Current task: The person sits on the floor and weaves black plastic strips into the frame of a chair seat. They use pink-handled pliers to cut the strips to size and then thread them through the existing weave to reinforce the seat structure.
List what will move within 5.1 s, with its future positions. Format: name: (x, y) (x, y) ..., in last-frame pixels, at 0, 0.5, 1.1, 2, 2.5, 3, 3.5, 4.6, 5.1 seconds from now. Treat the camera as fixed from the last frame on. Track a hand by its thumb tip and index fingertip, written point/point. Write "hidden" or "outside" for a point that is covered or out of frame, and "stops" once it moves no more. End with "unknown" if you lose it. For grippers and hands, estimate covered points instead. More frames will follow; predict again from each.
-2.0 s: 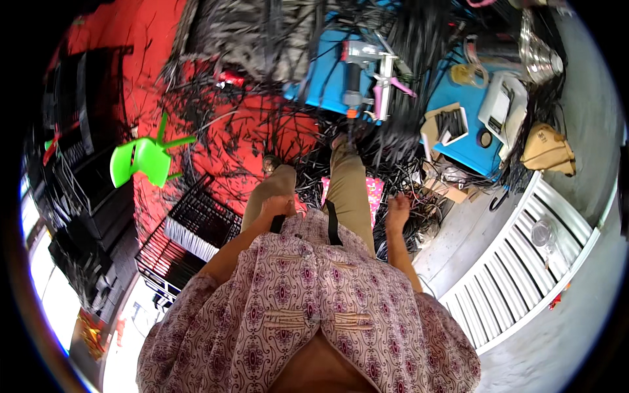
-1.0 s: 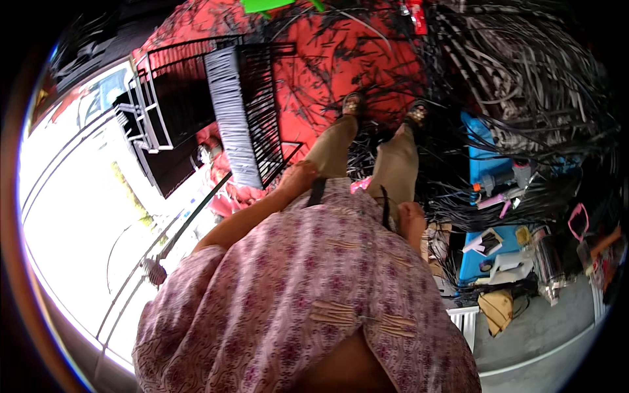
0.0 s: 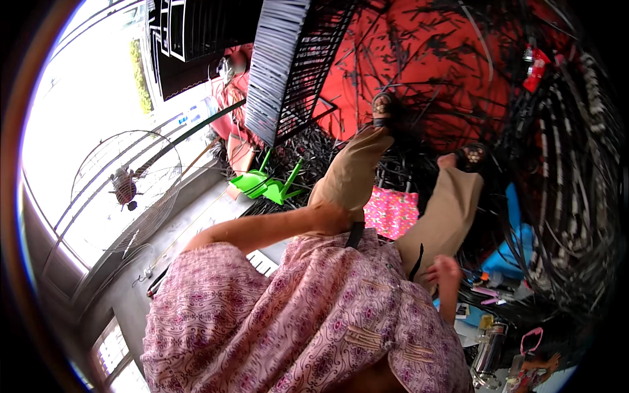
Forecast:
black woven rattan frame: (277, 67) (277, 67) (277, 67) (277, 67) (277, 67) (277, 67) (277, 67) (277, 67) (283, 42)
left hand: (345, 223)/(343, 220) (348, 150)/(352, 139) (343, 143)/(345, 131) (352, 157)/(351, 146) (358, 153)/(355, 142) (361, 153)/(360, 140) (361, 153)/(359, 141) (352, 144)/(354, 135) (255, 45)/(253, 45)
right hand: (438, 261)/(435, 260) (479, 211)/(487, 205) (473, 209)/(487, 204) (475, 212)/(488, 209) (476, 214)/(490, 210) (478, 218)/(492, 214) stops

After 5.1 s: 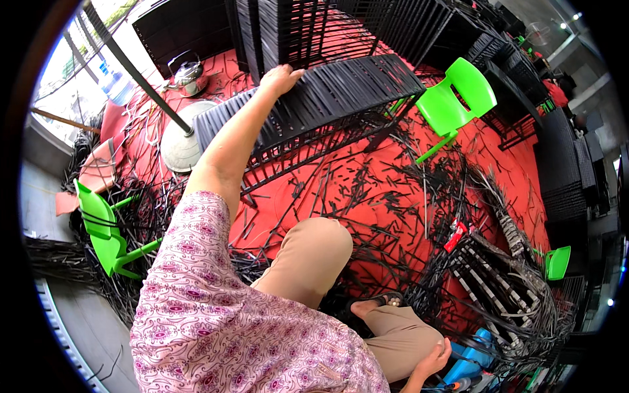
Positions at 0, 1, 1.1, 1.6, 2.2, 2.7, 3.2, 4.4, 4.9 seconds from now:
black woven rattan frame: (313, 101) (350, 159) (358, 165) (416, 239) (384, 244) (359, 234) (351, 227) (352, 248) (360, 248)
left hand: (303, 72)/(289, 72) (338, 127)/(346, 129) (349, 136)/(341, 136) (414, 204)/(407, 183) (416, 222)/(401, 205) (376, 204)/(374, 186) (408, 263)/(426, 241) (384, 231)/(388, 224) (380, 221)/(384, 217)
right hand: (442, 345)/(447, 341) (435, 343)/(444, 338) (435, 342)/(444, 337) (422, 295)/(411, 272) (413, 303)/(400, 294) (378, 289)/(368, 279) (378, 291)/(368, 281) (357, 306)/(354, 306) (437, 366)/(438, 358)

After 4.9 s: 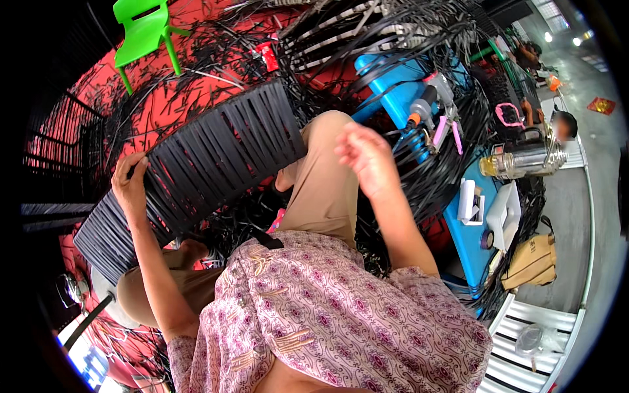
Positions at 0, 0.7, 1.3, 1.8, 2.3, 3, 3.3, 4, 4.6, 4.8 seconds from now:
black woven rattan frame: (193, 175) (186, 179) (181, 183) (181, 183) (171, 188) (164, 191) (163, 191) (160, 194) (160, 194) (154, 195)
pink-handled pliers: (448, 126) (455, 126) (229, 167) (194, 183) (162, 149) (166, 146) (166, 143) (168, 142) (169, 146) (177, 132)
left hand: (143, 161)/(141, 156) (148, 159)/(144, 155) (205, 183)/(227, 165) (204, 203)/(194, 181) (216, 201)/(193, 187) (215, 199)/(192, 186) (215, 198)/(192, 186) (216, 197)/(192, 185) (213, 197)/(191, 185) (182, 192)/(177, 188)
right hand: (354, 135)/(347, 129) (458, 127)/(461, 131) (244, 189)/(239, 166) (200, 212)/(187, 161) (185, 154)/(163, 127) (189, 148)/(172, 127) (192, 142)/(170, 125) (190, 141)/(171, 127) (182, 153)/(185, 133) (178, 146)/(181, 129)

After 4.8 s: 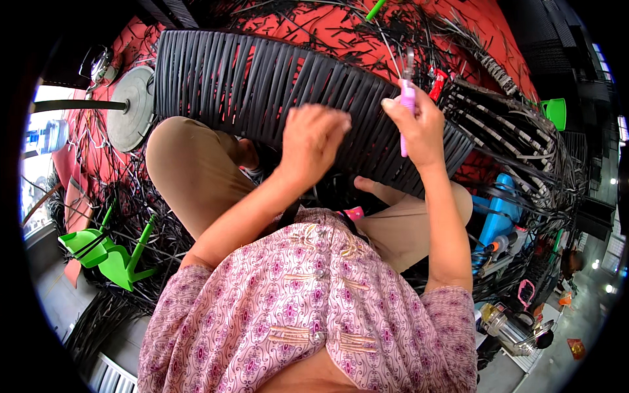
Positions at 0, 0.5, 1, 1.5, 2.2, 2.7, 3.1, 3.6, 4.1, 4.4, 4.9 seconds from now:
black woven rattan frame: (313, 98) (321, 110) (339, 116) (339, 117) (345, 120) (344, 118) (343, 118) (326, 114) (319, 110) (314, 111) (306, 107)
pink-handled pliers: (407, 93) (444, 139) (427, 157) (427, 156) (423, 155) (424, 156) (425, 155) (373, 110) (362, 96) (365, 97) (358, 93)
left hand: (343, 128)/(343, 120) (344, 59)/(339, 53) (341, 68)/(359, 62) (337, 60)/(353, 53) (349, 61)/(361, 56) (340, 62)/(354, 60) (337, 64)/(353, 59) (335, 52)/(344, 44) (333, 54)/(334, 41) (335, 77)/(329, 44) (332, 74)/(332, 41)
right hand: (391, 101)/(398, 88) (448, 153)/(426, 119) (428, 173)/(408, 140) (430, 174)/(407, 139) (423, 173)/(406, 140) (423, 172)/(406, 139) (423, 171)/(406, 138) (365, 134)/(391, 119) (358, 115)/(383, 108) (353, 116)/(386, 109) (344, 116)/(380, 108)

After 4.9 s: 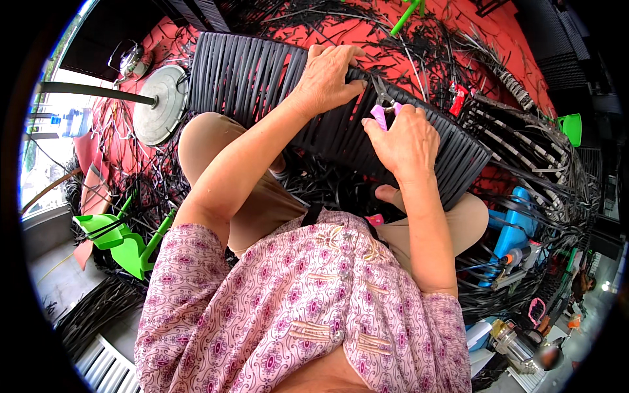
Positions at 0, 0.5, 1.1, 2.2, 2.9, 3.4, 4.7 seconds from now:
black woven rattan frame: (336, 113) (333, 112) (333, 115) (334, 115) (335, 115) (331, 115) (369, 126)
pink-handled pliers: (384, 102) (383, 99) (410, 135) (398, 94) (401, 96) (409, 89) (502, 196)
left hand: (361, 84)/(362, 53) (362, 85)/(362, 53) (362, 85)/(362, 54) (362, 85)/(364, 49) (363, 85)/(367, 49) (366, 85)/(366, 54) (377, 82)/(381, 72)
right hand: (371, 122)/(404, 118) (380, 120)/(405, 112) (399, 156)/(424, 138) (408, 118)/(415, 92) (407, 115)/(420, 103) (396, 107)/(414, 105) (498, 196)/(496, 182)

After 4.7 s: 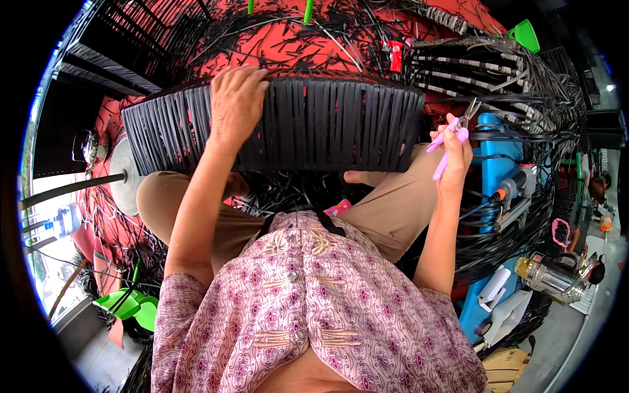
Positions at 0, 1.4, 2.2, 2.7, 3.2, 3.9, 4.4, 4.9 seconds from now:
pink-handled pliers: (456, 130) (400, 95) (399, 99) (396, 105) (417, 100) (406, 97) (403, 99) (403, 102)
left hand: (264, 82)/(264, 71) (356, 100)/(341, 73) stops
right hand: (449, 132)/(445, 118) (414, 112)/(414, 85) (409, 116)/(414, 96) (406, 122)/(416, 107) (420, 118)/(428, 90) (420, 115)/(416, 82) (415, 120)/(419, 96) (417, 123)/(418, 94)

